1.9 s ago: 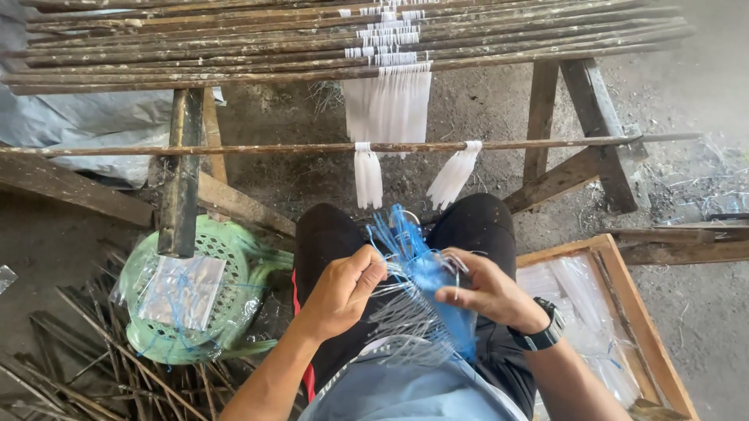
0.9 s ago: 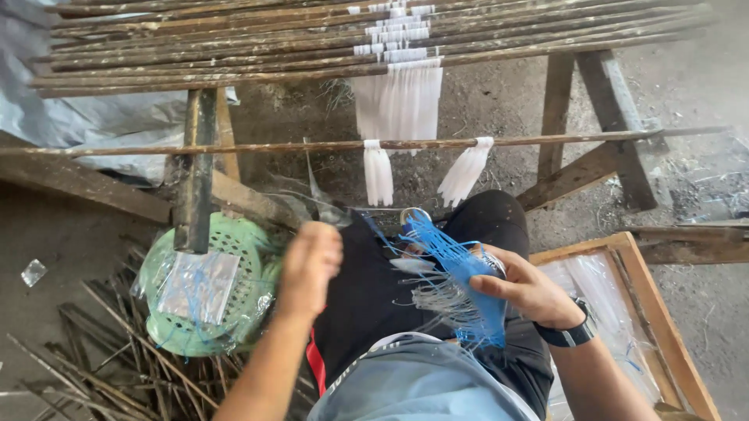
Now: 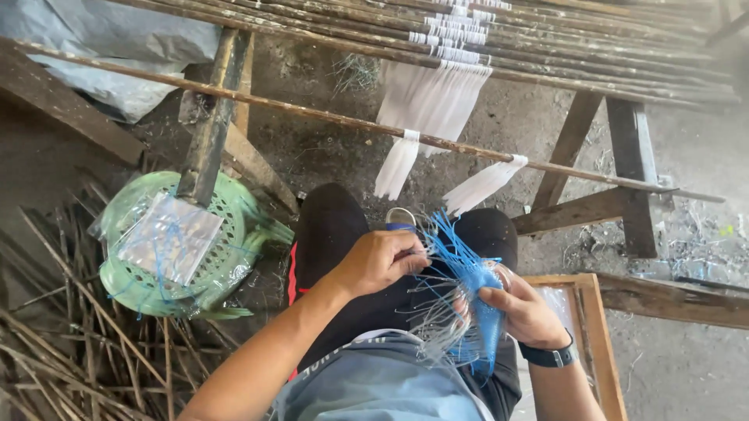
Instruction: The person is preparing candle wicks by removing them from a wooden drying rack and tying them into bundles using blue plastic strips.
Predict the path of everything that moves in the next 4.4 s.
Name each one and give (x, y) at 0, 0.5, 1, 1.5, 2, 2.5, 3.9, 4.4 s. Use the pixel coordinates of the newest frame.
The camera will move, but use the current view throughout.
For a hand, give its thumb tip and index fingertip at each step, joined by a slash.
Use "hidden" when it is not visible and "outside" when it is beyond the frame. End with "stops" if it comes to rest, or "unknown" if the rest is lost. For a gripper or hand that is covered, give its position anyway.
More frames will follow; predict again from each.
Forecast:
bundle of blue and clear plastic strips: (472, 290) (476, 292) (471, 290) (455, 290) (468, 279) (456, 269) (506, 268) (508, 270)
small bunch of clear plastic strips: (424, 243) (335, 189) (442, 287) (372, 235) (269, 280) (280, 282) hidden hidden
left hand: (425, 261)/(418, 253) (350, 220)/(358, 239) (439, 288)/(431, 282) (348, 236)/(350, 250) (254, 299)/(257, 320) (262, 290)/(261, 300) (436, 275)/(433, 279) (396, 233)/(399, 219)
right hand: (480, 290)/(466, 287) (473, 280)/(471, 277) (471, 282)/(467, 280) (457, 276)/(461, 302) (474, 260)/(468, 279) (460, 268)/(455, 257) (504, 245)/(503, 263) (509, 250)/(503, 266)

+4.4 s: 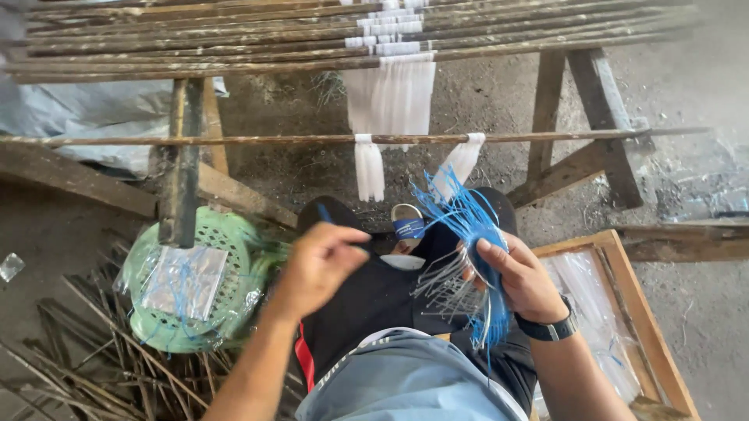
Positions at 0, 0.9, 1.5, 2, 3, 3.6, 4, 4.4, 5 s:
bundle of blue and clear plastic strips: (477, 257) (440, 257) (467, 247) (434, 264) (426, 277) (455, 262) (445, 261) (442, 267) (429, 267)
few blue plastic strips: (324, 215) (334, 228) (183, 269) (375, 234) (267, 265) (47, 333) (156, 284) (162, 277) (172, 283)
left hand: (357, 244)/(359, 229) (362, 234)/(366, 247) (153, 262)/(178, 263) (392, 243)/(403, 256) (231, 215)/(251, 229) (85, 320)/(84, 331) (152, 275)/(141, 276) (151, 267)/(142, 262) (267, 275)/(269, 268)
right hand: (474, 237)/(473, 255) (439, 252)/(442, 276) (467, 243)/(450, 245) (437, 273)/(421, 267) (433, 285)/(437, 292) (450, 263)/(442, 258) (445, 266)/(437, 264) (440, 270)/(433, 269) (431, 272)/(431, 279)

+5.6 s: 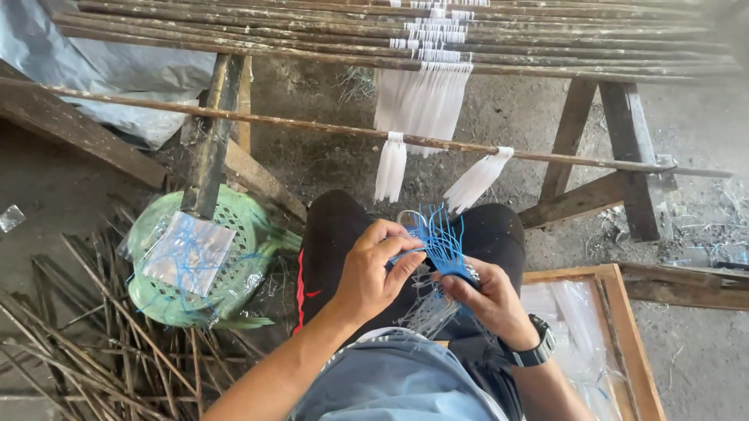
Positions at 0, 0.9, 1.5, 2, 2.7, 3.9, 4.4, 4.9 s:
bundle of blue and clear plastic strips: (447, 269) (467, 268) (462, 266) (483, 260) (461, 264) (473, 260) (500, 253) (473, 260)
small bunch of clear plastic strips: hidden hidden hidden (378, 216) (409, 259) (430, 254) (384, 220) (434, 259)
left hand: (422, 254)/(421, 248) (400, 250)/(402, 263) (435, 267)/(440, 258) (354, 222)/(360, 233) (448, 274)/(449, 272) (451, 275)/(438, 257) (384, 234)/(387, 248) (454, 278)/(448, 284)
right hand: (436, 278)/(444, 292) (460, 271)/(467, 288) (455, 273)/(460, 284) (476, 264)/(480, 277) (450, 270)/(461, 287) (472, 250)/(474, 268) (495, 242)/(494, 261) (465, 255)/(469, 276)

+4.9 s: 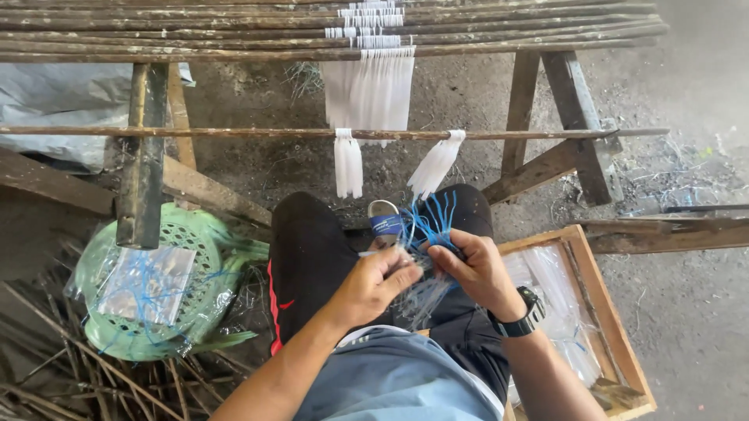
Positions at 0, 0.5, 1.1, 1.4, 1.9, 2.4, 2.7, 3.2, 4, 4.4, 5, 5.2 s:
bundle of blue and clear plastic strips: (435, 250) (458, 246) (458, 253) (458, 246) (430, 254) (406, 255) (422, 253) (431, 251) (409, 258) (439, 244) (429, 241) (433, 243)
small bunch of clear plastic strips: (398, 255) (341, 258) (254, 313) (267, 304) (263, 302) hidden hidden hidden hidden hidden hidden hidden
small bunch of clear plastic strips: hidden hidden hidden hidden hidden hidden hidden hidden hidden (363, 253) (392, 242) (383, 227)
left hand: (420, 272)/(414, 277) (331, 280)/(326, 293) (245, 336)/(246, 332) (249, 328)/(245, 332) (246, 310)/(238, 304) (279, 316)/(278, 313) (329, 275)/(329, 272) (424, 270)/(418, 274) (399, 267)/(389, 275) (345, 259)/(342, 270) (384, 251)/(387, 259) (372, 235)/(381, 242)
right hand: (427, 247)/(434, 267) (460, 236)/(457, 249) (461, 234)/(453, 239) (463, 229)/(455, 237) (434, 242)/(428, 247) (409, 246)/(406, 259) (420, 245)/(417, 257) (437, 240)/(423, 243) (406, 260)/(417, 270) (437, 238)/(447, 249) (429, 237)/(437, 250) (431, 237)/(439, 250)

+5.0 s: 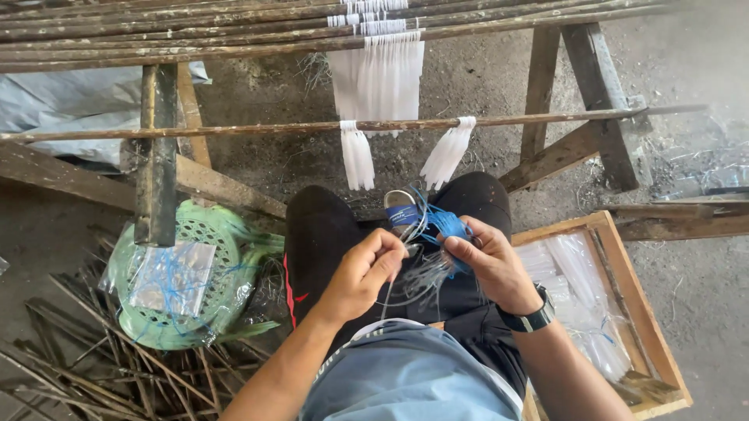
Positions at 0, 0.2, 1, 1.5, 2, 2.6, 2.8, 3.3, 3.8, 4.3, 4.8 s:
bundle of blue and clear plastic strips: (442, 239) (447, 240) (449, 242) (448, 242) (444, 240) (435, 246) (435, 248) (436, 253) (432, 254) (434, 256) (423, 248)
small bunch of clear plastic strips: (404, 240) (394, 224) (388, 222) (401, 236) (395, 227) (414, 244) (408, 240) (385, 253) (343, 261) (272, 316) (293, 289)
left hand: (396, 250)/(399, 257) (384, 233)/(393, 240) (376, 221)/(387, 228) (403, 241)/(396, 242) (380, 232)/(388, 244) (424, 261)/(419, 270) (414, 261)/(408, 273) (382, 266)/(373, 277) (327, 267)/(326, 282) (265, 332)/(267, 338) (274, 310)/(270, 308)
right hand: (442, 234)/(451, 247) (444, 234)/(453, 247) (449, 230)/(455, 240) (452, 232)/(454, 239) (443, 236)/(448, 247) (429, 253)/(442, 260) (429, 256)/(444, 263) (429, 260)/(446, 268) (432, 253)/(429, 261) (443, 260)/(432, 251) (436, 259)/(423, 245)

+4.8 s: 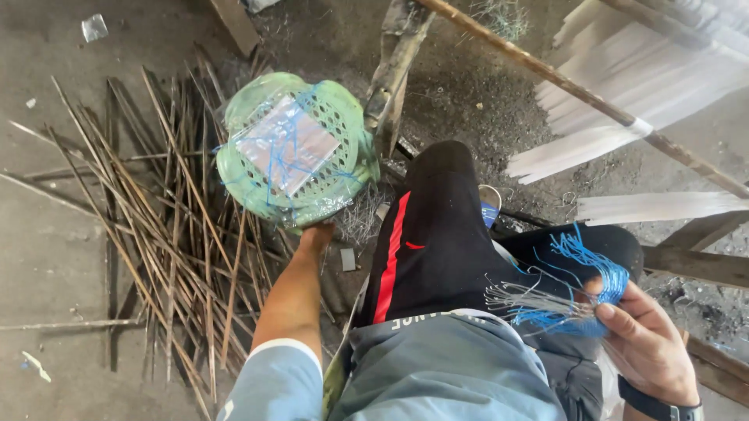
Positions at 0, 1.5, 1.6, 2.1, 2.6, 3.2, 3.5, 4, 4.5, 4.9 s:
bundle of blue and clear plastic strips: (591, 290) (650, 310) (653, 312) (674, 324) (678, 322) (663, 319) (651, 310) (635, 297) (611, 294) (620, 303)
few blue plastic strips: hidden hidden hidden (559, 212) (624, 287) (495, 151) (599, 260) (591, 256) (582, 248) (590, 253)
left hand: (330, 230)/(324, 225) (627, 307)/(658, 295) (641, 313)/(669, 302) (558, 179)/(554, 183) (658, 326)/(669, 321) (504, 149)/(502, 156) (606, 280)/(602, 283) (607, 299)/(590, 300) (604, 285)/(580, 288) (612, 292)/(591, 297)
right hand: (602, 310)/(590, 286) (652, 324)/(637, 305) (655, 325)/(642, 307) (672, 337)/(660, 308) (664, 358)/(652, 280) (645, 349)/(641, 274) (623, 338)/(632, 272) (613, 326)/(620, 296) (605, 316)/(606, 320) (614, 296)/(601, 309)

